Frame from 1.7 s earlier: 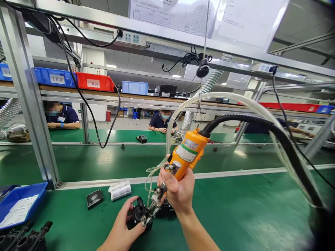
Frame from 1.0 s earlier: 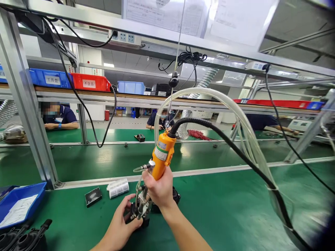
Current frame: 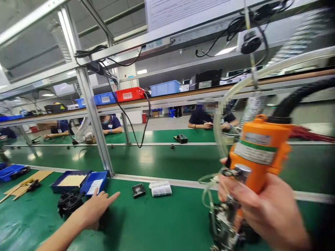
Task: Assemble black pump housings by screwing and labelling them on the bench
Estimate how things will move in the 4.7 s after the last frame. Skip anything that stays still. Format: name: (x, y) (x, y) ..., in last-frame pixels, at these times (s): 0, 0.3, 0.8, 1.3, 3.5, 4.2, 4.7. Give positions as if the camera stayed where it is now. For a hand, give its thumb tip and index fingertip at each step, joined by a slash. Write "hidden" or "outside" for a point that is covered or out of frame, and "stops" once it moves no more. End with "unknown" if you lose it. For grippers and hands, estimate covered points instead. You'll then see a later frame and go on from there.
orange electric screwdriver: (254, 162) (238, 160) (236, 157) (219, 157) (244, 161) (233, 158) (208, 165)
black pump housing: (97, 215) (153, 224) (187, 232) (185, 229) (193, 244) (197, 247) (193, 245)
left hand: (103, 234)/(121, 194) (150, 245)/(158, 200) (185, 236)/(177, 204) (190, 237)/(182, 207) outside/(191, 209) outside/(193, 220) outside/(196, 221)

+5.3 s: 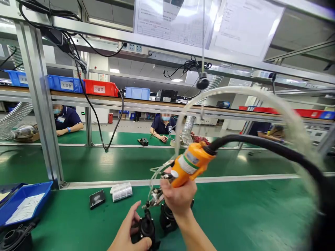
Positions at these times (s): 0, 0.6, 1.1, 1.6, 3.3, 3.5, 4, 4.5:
orange electric screwdriver: (187, 166) (185, 161) (190, 162) (167, 164) (187, 159) (187, 158) (186, 157) (187, 155)
black pump housing: (146, 231) (142, 219) (141, 219) (142, 220) (165, 210) stops
black pump housing: (17, 240) (17, 240) (17, 240) (17, 240) (75, 229) (102, 225) (150, 226) (147, 226)
black pump housing: hidden hidden hidden hidden (58, 225) (84, 219) (95, 220) (95, 220)
black pump housing: hidden hidden hidden hidden (35, 231) (47, 228) (77, 222) (77, 222)
left hand: (147, 240)/(140, 203) (144, 226)/(137, 198) (144, 226)/(138, 199) (145, 226)/(138, 201) (39, 248)/(52, 196) (91, 247)/(105, 191) (148, 240)/(141, 192) (146, 230)/(139, 195)
right hand: (159, 174)/(169, 170) (163, 172)/(170, 161) (166, 174)/(170, 167) (146, 178)/(156, 175) (171, 172)/(175, 177) (172, 172)/(174, 174) (168, 169)/(172, 162) (165, 167)/(172, 153)

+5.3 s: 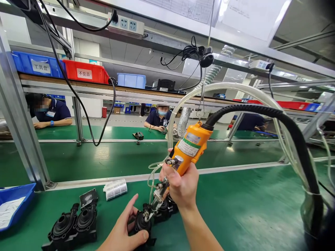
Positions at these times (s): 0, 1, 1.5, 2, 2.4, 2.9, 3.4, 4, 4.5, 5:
orange electric screwdriver: (187, 151) (185, 158) (198, 156) (177, 158) (159, 165) (198, 153) (184, 152) (161, 160) (200, 156) hidden
black pump housing: (142, 227) (141, 232) (141, 229) (139, 231) (137, 235) (143, 243) (144, 240) (143, 244) (134, 224) (136, 224)
left hand: (145, 232)/(137, 196) (146, 233)/(138, 200) (147, 236)/(139, 200) (149, 238)/(142, 198) (149, 238)/(143, 198) outside/(144, 206) outside/(146, 212) outside/(153, 227) (140, 222)/(133, 193) (141, 222)/(135, 194)
right hand: (161, 164)/(169, 151) (160, 170)/(169, 165) (168, 174)/(172, 160) (145, 177)/(154, 166) (132, 186)/(146, 181) (174, 167)/(176, 153) (162, 167)/(168, 157) (138, 179)/(151, 176) (170, 168)/(178, 164) unknown

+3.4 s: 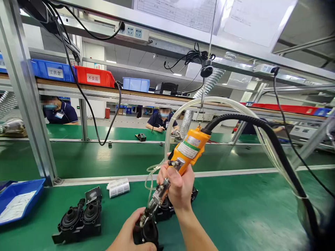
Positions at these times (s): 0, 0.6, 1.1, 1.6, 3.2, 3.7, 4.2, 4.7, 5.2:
orange electric screwdriver: (186, 153) (164, 160) (201, 157) hidden (186, 157) (188, 156) (190, 155) (185, 153) (166, 157)
black pump housing: (147, 234) (146, 236) (138, 218) (140, 217) hidden hidden (172, 210) stops
black pump housing: (92, 218) (92, 218) (92, 218) (92, 218) hidden hidden (137, 225) (135, 226) (136, 229)
left hand: outside/(147, 211) outside/(155, 225) (143, 219)/(136, 193) (143, 219)/(137, 193) unknown
right hand: (165, 167)/(170, 157) (142, 176)/(154, 175) (172, 167)/(180, 165) unknown

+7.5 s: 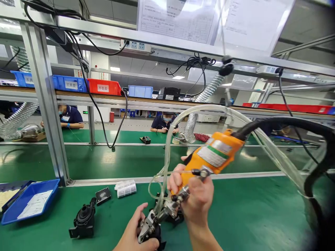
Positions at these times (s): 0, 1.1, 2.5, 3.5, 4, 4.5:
orange electric screwdriver: (208, 159) (179, 156) (187, 156) (195, 157) (191, 156) (195, 158)
black pump housing: (150, 234) (151, 233) (143, 217) (144, 205) (150, 204) (150, 204)
black pump housing: (84, 220) (84, 220) (84, 220) (84, 220) (85, 219) (146, 231)
left hand: (157, 245)/(149, 204) (156, 246)/(151, 215) (147, 221)/(140, 196) (145, 208)/(137, 190) (73, 234)/(99, 195) (154, 246)/(150, 203)
right hand: (183, 173)/(179, 168) (157, 168)/(165, 165) (165, 167)/(170, 161) (173, 167)/(179, 165) (175, 167)/(178, 165) (172, 170)/(178, 165)

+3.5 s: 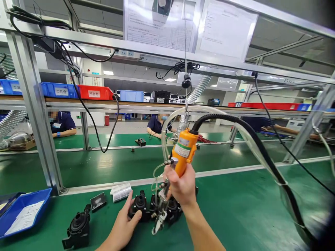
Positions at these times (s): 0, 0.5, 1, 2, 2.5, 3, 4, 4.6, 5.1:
orange electric screwdriver: (182, 155) (179, 156) (182, 157) (163, 163) (186, 160) (175, 163) (159, 168) (177, 158) (157, 167)
black pump housing: (78, 229) (78, 228) (141, 233) (142, 238) (143, 238) (144, 237) (144, 239) (145, 240) (146, 242)
left hand: (140, 210)/(132, 193) (67, 244)/(93, 201) (149, 246)/(145, 205) (144, 245)/(142, 214) (145, 245)/(143, 214) (149, 246)/(148, 214) (150, 248)/(149, 211) outside/(150, 217) outside/(154, 229)
right hand: (163, 166)/(169, 164) (164, 167)/(168, 165) (162, 169)/(168, 164) (145, 179)/(156, 175) (162, 175)/(171, 174) (155, 180)/(157, 177) (140, 187)/(150, 181) (159, 172)/(162, 167) (136, 187)/(148, 179)

